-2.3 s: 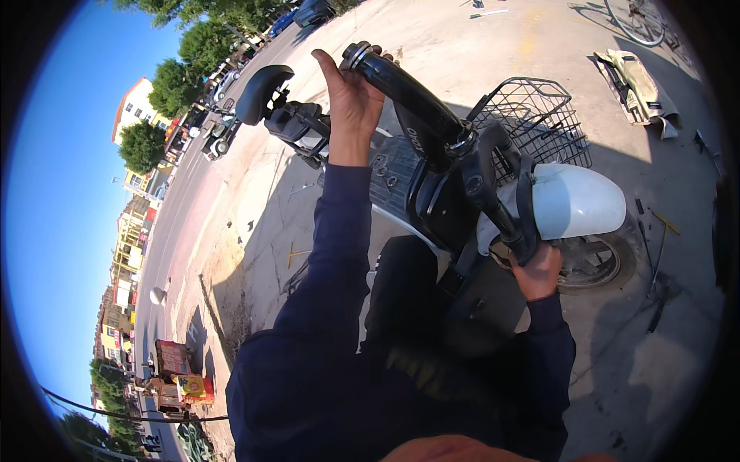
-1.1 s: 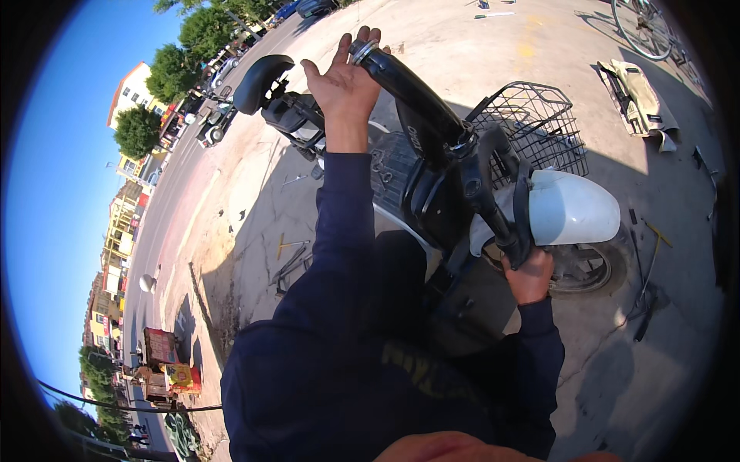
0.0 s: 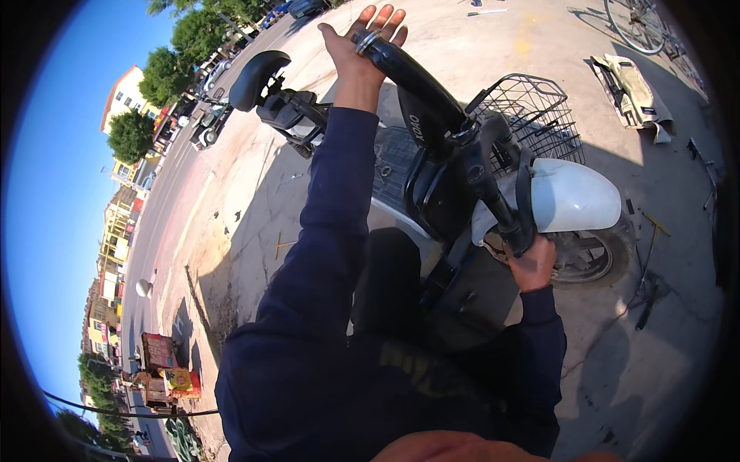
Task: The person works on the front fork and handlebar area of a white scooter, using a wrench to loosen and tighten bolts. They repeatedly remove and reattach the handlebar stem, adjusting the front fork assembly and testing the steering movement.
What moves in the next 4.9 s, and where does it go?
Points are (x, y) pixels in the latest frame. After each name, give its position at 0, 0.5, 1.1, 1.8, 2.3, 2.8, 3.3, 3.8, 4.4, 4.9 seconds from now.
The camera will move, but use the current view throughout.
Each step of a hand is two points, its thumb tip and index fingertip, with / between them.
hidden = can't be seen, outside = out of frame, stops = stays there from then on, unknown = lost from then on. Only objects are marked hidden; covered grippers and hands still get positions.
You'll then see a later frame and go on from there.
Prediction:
silver threaded headset nut: (367, 43) (363, 44) (377, 40) (382, 56) (376, 44) (379, 42) (374, 40) (379, 43) (366, 40) (366, 42)
left hand: (317, 30)/(372, 10) (324, 40)/(358, 33) (351, 30)/(382, 33) (382, 23)/(397, 31) (359, 26)/(394, 29) (352, 28)/(406, 26) (352, 31)/(397, 34) (356, 26)/(384, 23) (361, 12)/(382, 14) (348, 13)/(381, 18)

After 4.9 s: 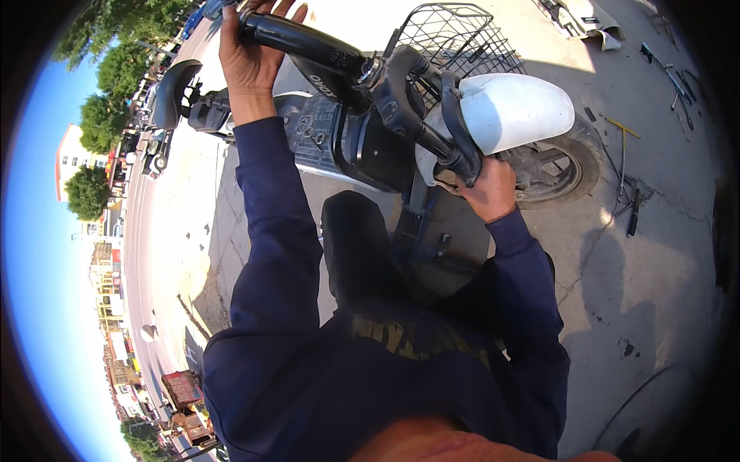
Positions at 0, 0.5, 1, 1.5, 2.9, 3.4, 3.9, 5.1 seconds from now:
front fork assembly with white fender and wheel: (489, 131) (491, 131) (489, 132) (490, 132) (492, 136) (492, 133) (493, 136) (507, 149)
left hand: (218, 6)/outside (217, 10)/outside (220, 15)/outside (225, 25)/(244, 17) (251, 8)/(269, 6) (256, 1)/(270, 3) (225, 11)/outside outside/(249, 20)

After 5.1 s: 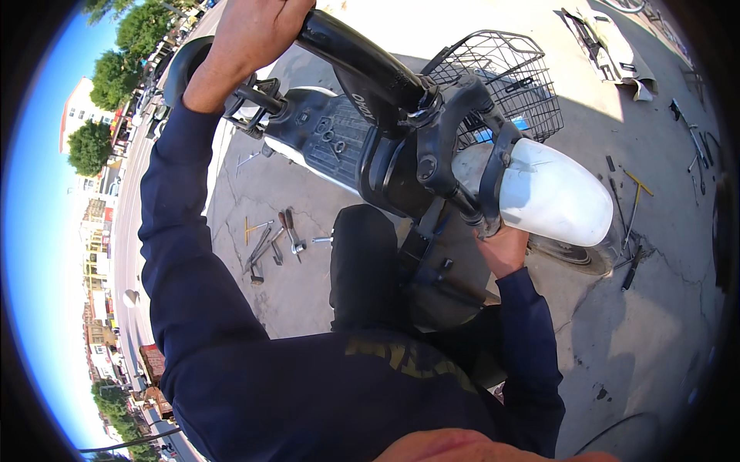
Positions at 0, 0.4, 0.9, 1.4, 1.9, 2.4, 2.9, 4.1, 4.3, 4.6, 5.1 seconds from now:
front fork assembly with white fender and wheel: (532, 196) (532, 185) (506, 184) (513, 197) (513, 212) (524, 215) stops
right hand: (476, 225)/(491, 192) (484, 230)/(491, 200) (470, 221)/(476, 206) (466, 235)/(472, 218) (443, 271)/(459, 256) (516, 450)/(529, 442) outside unknown

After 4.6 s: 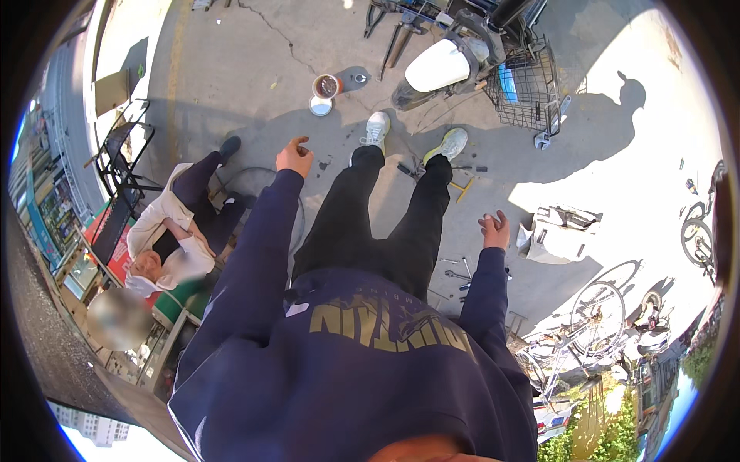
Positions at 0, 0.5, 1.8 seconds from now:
front fork assembly with white fender and wheel: (442, 66) (442, 66) (459, 63)
left hand: (309, 154)/(304, 140) (363, 102)/(359, 96) (427, 41)/(438, 39)
right hand: (486, 216)/(496, 211) (450, 138)/(458, 135) (487, 73)/(477, 62)

